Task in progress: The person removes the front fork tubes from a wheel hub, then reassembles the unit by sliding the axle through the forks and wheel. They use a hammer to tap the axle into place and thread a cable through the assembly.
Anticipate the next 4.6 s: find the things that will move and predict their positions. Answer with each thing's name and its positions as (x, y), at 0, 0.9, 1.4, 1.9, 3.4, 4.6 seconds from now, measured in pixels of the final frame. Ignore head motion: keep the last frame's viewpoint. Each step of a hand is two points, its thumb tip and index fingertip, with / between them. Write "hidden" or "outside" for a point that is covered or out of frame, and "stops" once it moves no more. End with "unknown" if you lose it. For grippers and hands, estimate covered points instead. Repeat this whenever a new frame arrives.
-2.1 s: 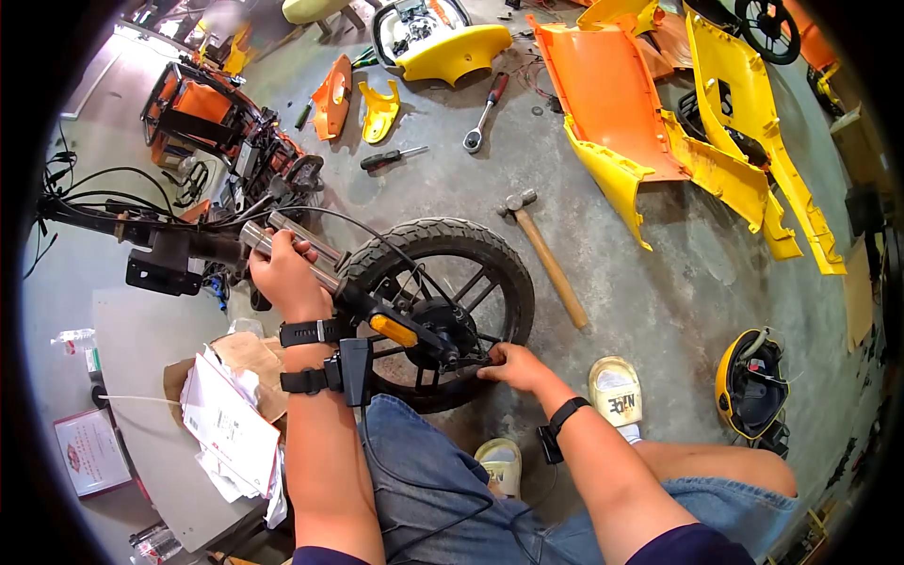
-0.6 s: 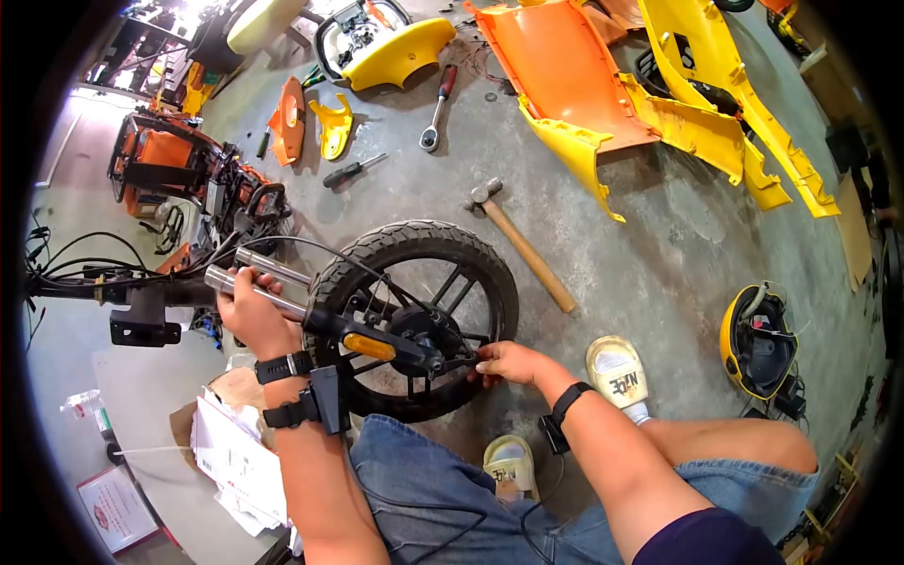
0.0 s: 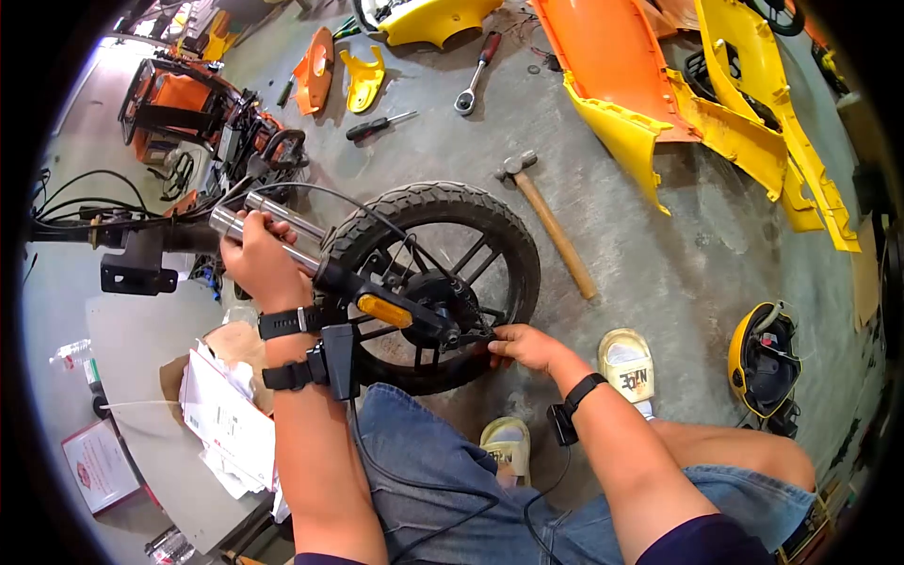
black wheel with fork tubes: (425, 297) (428, 295) (428, 290) (433, 271) stops
black brake cable: (359, 206) (362, 207) (360, 203) (363, 189) (380, 179) (379, 182)
left hand: (254, 209)/(251, 206) (255, 210)/(252, 204) (254, 208)/(252, 205) (255, 199)/(254, 199) (314, 187)/(315, 199) (313, 183)/(313, 194)
right hand: (486, 348)/(481, 347) (486, 323)/(477, 322) (484, 315)/(477, 317) (495, 298)/(491, 295) (514, 280)/(505, 277) (492, 300)/(495, 291)

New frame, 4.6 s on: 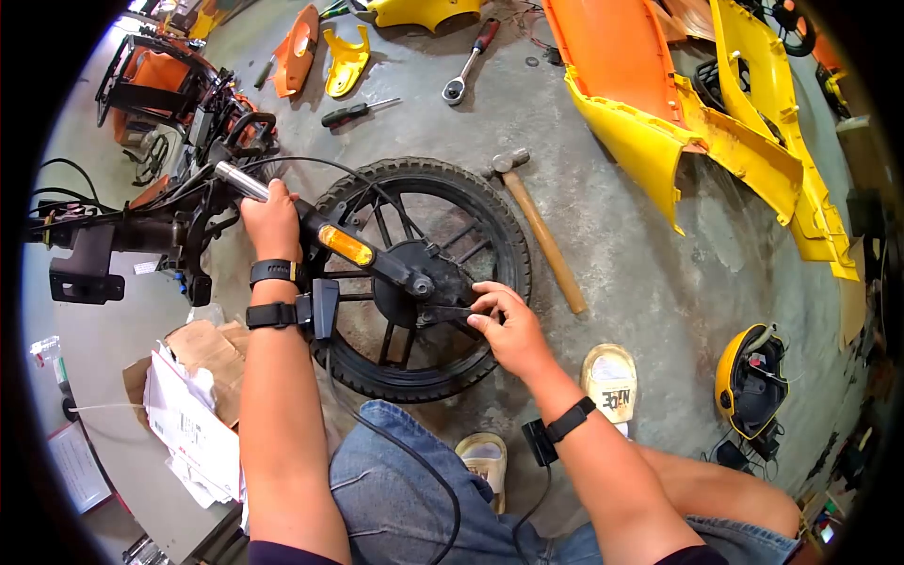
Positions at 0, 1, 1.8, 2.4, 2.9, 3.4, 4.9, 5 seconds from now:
right hand: (473, 315)/(477, 305) (531, 257)/(529, 256) (482, 269)/(487, 271) (520, 225)/(510, 228) (467, 305)/(478, 297) (538, 324)/(540, 330) (493, 220)/(484, 223) (486, 213)/(481, 221)

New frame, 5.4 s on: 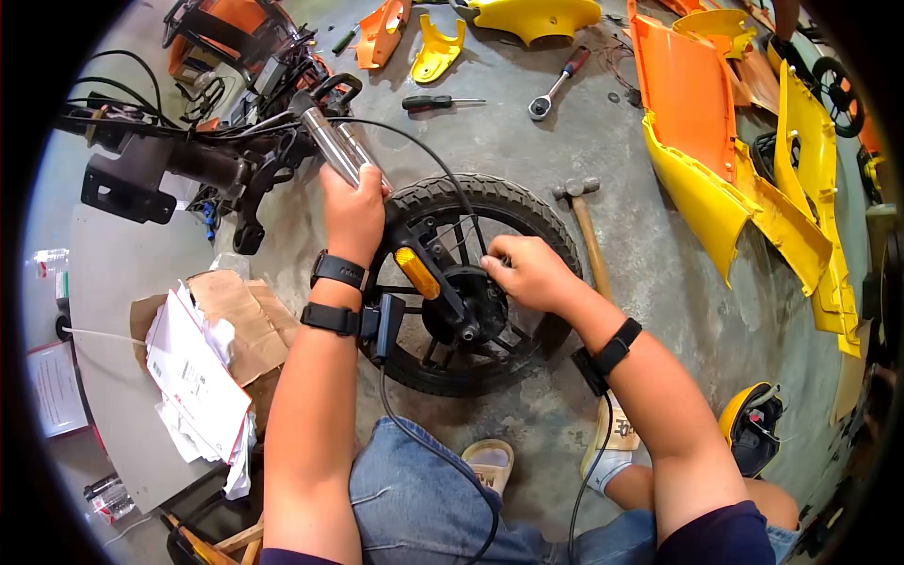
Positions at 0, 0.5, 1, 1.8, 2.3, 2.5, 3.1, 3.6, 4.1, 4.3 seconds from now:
black wheel with fork tubes: (463, 294) (462, 293) (459, 295) (461, 293) (458, 294) (455, 294) (445, 291) (440, 299) (475, 310) (495, 371)
black brake cable: (422, 145) (433, 137) (432, 139) (435, 134) (435, 126) (432, 124) (416, 115) (431, 140) stops
left hand: (370, 159)/(359, 154) (376, 156)/(365, 155) (383, 156)/(373, 151) (382, 154)/(371, 150) (374, 161)/(364, 151) (370, 164)/(360, 152) (378, 158)/(370, 154) (352, 180)/(347, 178) (373, 181)/(376, 210) (403, 375)/(399, 415)
right hand: (485, 262)/(494, 260) (477, 224)/(482, 234) (484, 283)/(489, 282) (487, 243)/(493, 266) (473, 223)/(485, 235) (462, 216)/(481, 204) (439, 129)/(458, 136) (570, 119)/(586, 108) (653, 186)/(650, 191) (836, 266)/(819, 279)

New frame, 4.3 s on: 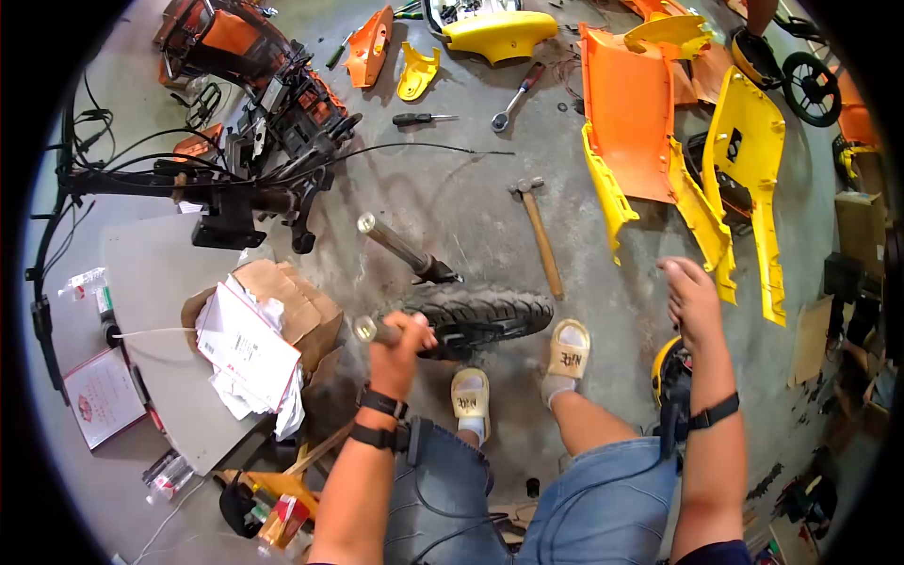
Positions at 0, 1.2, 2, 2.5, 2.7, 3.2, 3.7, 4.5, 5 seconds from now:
black wheel with fork tubes: (455, 311) (522, 360) (470, 225) (409, 225) (405, 222) (357, 158) (353, 113) (358, 76) (349, 93)
small metal brake spring: hidden hidden hidden hidden hidden hidden hidden outside (328, 20)
left hand: (419, 314)/(417, 332) (523, 414)/(506, 407) (441, 320)/(433, 310) (356, 282)/(394, 308) (374, 306)/(370, 327) (345, 236)/(343, 253) (341, 185)/(339, 195) (342, 117)/(341, 122) (317, 150)/(317, 155)
right hand: (671, 263)/(660, 269) (700, 415)/(686, 436) (529, 294)/(557, 327) (426, 289)/(465, 312) (424, 304)/(460, 326) (395, 191)/(437, 197) (371, 127)/(425, 139) outside (323, 8)/(322, 13)

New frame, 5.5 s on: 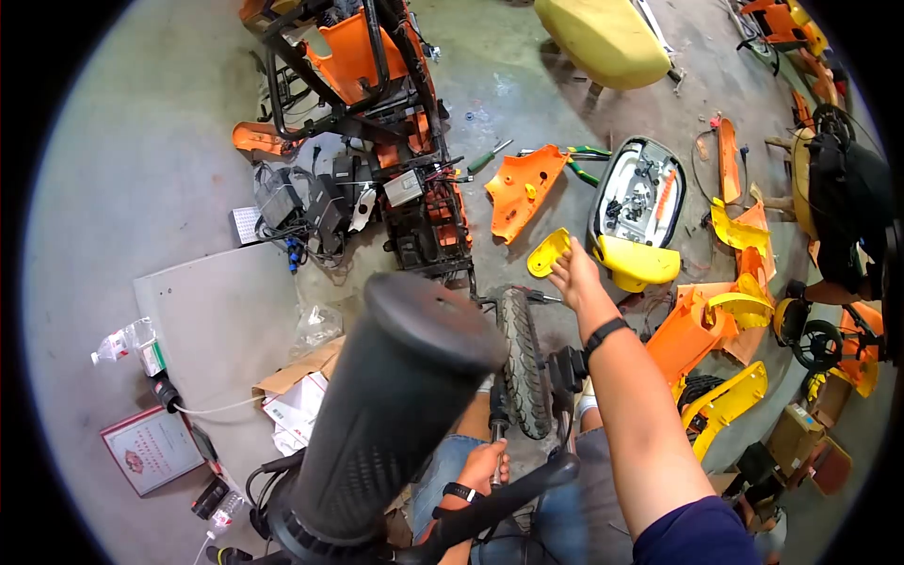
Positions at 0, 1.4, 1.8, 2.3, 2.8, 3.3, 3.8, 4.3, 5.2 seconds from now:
black wheel with fork tubes: (524, 367) (559, 398) (560, 397) (575, 414) (565, 387) (573, 377) (567, 383) (581, 386) (565, 456)
left hand: (505, 437)/(503, 447) (531, 435)/(533, 446) (536, 438)/(534, 445) (534, 473)/(537, 485) (531, 456)/(535, 465) (541, 424)/(541, 434) (537, 416)/(535, 424) (546, 433)/(544, 447) (525, 486)/(522, 488)
right hand: (572, 233)/(563, 246) (581, 443)/(585, 437) (579, 439)/(577, 444) (594, 481)/(590, 475) (579, 464)/(578, 467) (597, 435)/(595, 436) (593, 427)/(586, 432) (597, 441)/(591, 449) (543, 510)/(539, 510)

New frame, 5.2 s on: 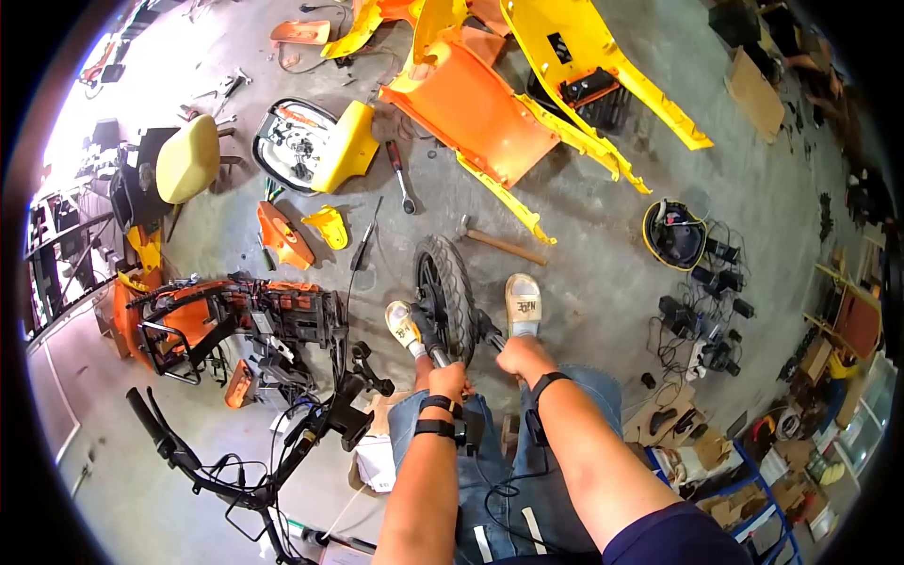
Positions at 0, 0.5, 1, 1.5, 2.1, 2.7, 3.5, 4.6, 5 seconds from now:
black wheel with fork tubes: (446, 304) (421, 321) (436, 329) (442, 337) (443, 315) (404, 264) (452, 337) (380, 236) (429, 305)
left hand: (462, 360)/(461, 365) (420, 385)/(417, 393) (432, 397)/(430, 404) (441, 391)/(443, 402) (462, 390)/(465, 404) (414, 337)/(416, 350) (466, 416)/(465, 424) (396, 317)/(396, 329) (444, 388)/(444, 397)
right hand: (508, 357)/(516, 360) (457, 371)/(458, 376) (472, 375)/(473, 382) (475, 375)/(477, 384) (498, 374)/(508, 369) (452, 322)/(466, 323) (500, 399)/(512, 398) (431, 300)/(448, 301) (476, 377)/(488, 375)

